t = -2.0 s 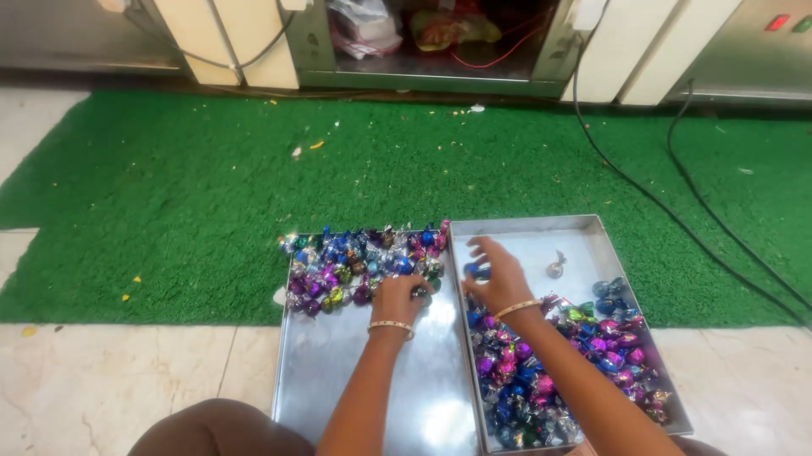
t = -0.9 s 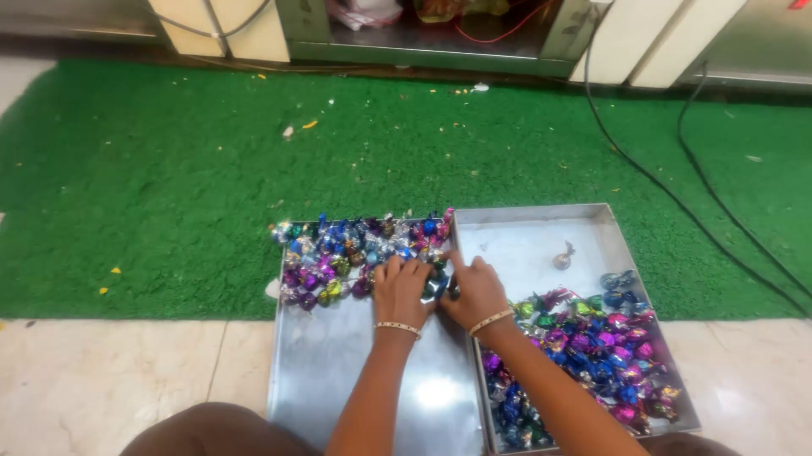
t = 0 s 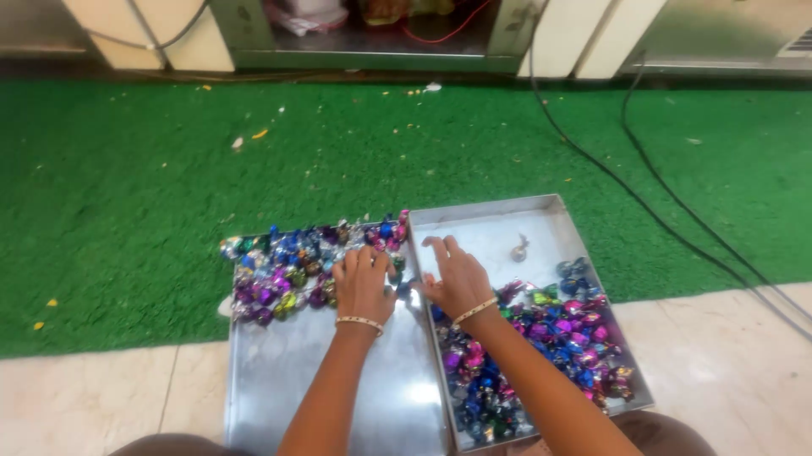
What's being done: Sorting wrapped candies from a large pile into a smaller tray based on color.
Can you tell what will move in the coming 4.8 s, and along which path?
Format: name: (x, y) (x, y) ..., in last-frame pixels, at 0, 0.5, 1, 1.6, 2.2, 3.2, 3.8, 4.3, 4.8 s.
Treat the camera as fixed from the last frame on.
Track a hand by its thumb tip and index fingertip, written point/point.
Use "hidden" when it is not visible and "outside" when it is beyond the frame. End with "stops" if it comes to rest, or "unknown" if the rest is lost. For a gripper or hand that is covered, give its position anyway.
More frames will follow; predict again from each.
silver foil candy: (518, 253) (518, 253) (523, 243) (518, 247) (379, 274) hidden hidden (247, 338) (247, 338)
gray-blue foil candy: (566, 270) hidden hidden (548, 251) (406, 273) (263, 357) (258, 347) (266, 346) (275, 345)
left hand: (393, 292)/(391, 273) (480, 281)/(491, 284) (517, 268)/(536, 262) (522, 259)/(532, 257) (384, 280)/(384, 280) (239, 358)/(244, 349) (241, 343)/(245, 331) (321, 313)/(328, 286) (451, 304)/(457, 291)
right hand: (417, 286)/(428, 244) (550, 275)/(565, 252) (573, 274)/(563, 253) (547, 255)/(546, 242) (392, 279)/(393, 249) (247, 372)/(245, 349) (239, 365)/(241, 340) (355, 293)/(364, 288) (485, 298)/(485, 289)

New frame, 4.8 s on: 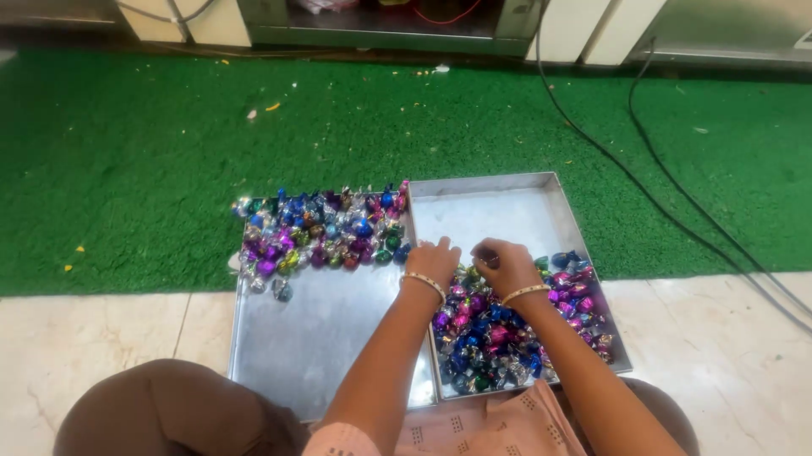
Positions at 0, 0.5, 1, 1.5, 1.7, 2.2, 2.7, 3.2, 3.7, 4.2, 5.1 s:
bright blue foil candy: hidden hidden hidden (422, 258) (367, 266) (282, 306) (274, 301) (271, 291) (283, 289) stops
olive green foil candy: hidden (472, 268) (468, 268) (459, 234) (419, 242) (335, 292) (303, 297) (287, 287) (291, 280) (295, 279) (303, 278)
dark teal foil candy: hidden hidden hidden hidden hidden (452, 291) (452, 291) (452, 291) (452, 291) (457, 285) (468, 275)
left hand: (445, 267)/(451, 256) (443, 265)/(452, 256) (425, 271)/(429, 261) (426, 255)/(415, 245) (379, 275)/(375, 267) (277, 321)/(287, 291) (256, 290)/(264, 276) (271, 302)/(269, 276) (285, 297)/(270, 262) (343, 294)/(340, 259) (443, 272)/(439, 260)
right hand: (476, 259)/(477, 252) (470, 275)/(465, 256) (464, 275)/(466, 260) (443, 234)/(457, 234) (400, 249)/(412, 241) (319, 306)/(328, 289) (279, 308)/(289, 283) (281, 301)/(276, 279) (289, 292)/(285, 271) (379, 260)/(370, 254) (455, 283)/(461, 269)

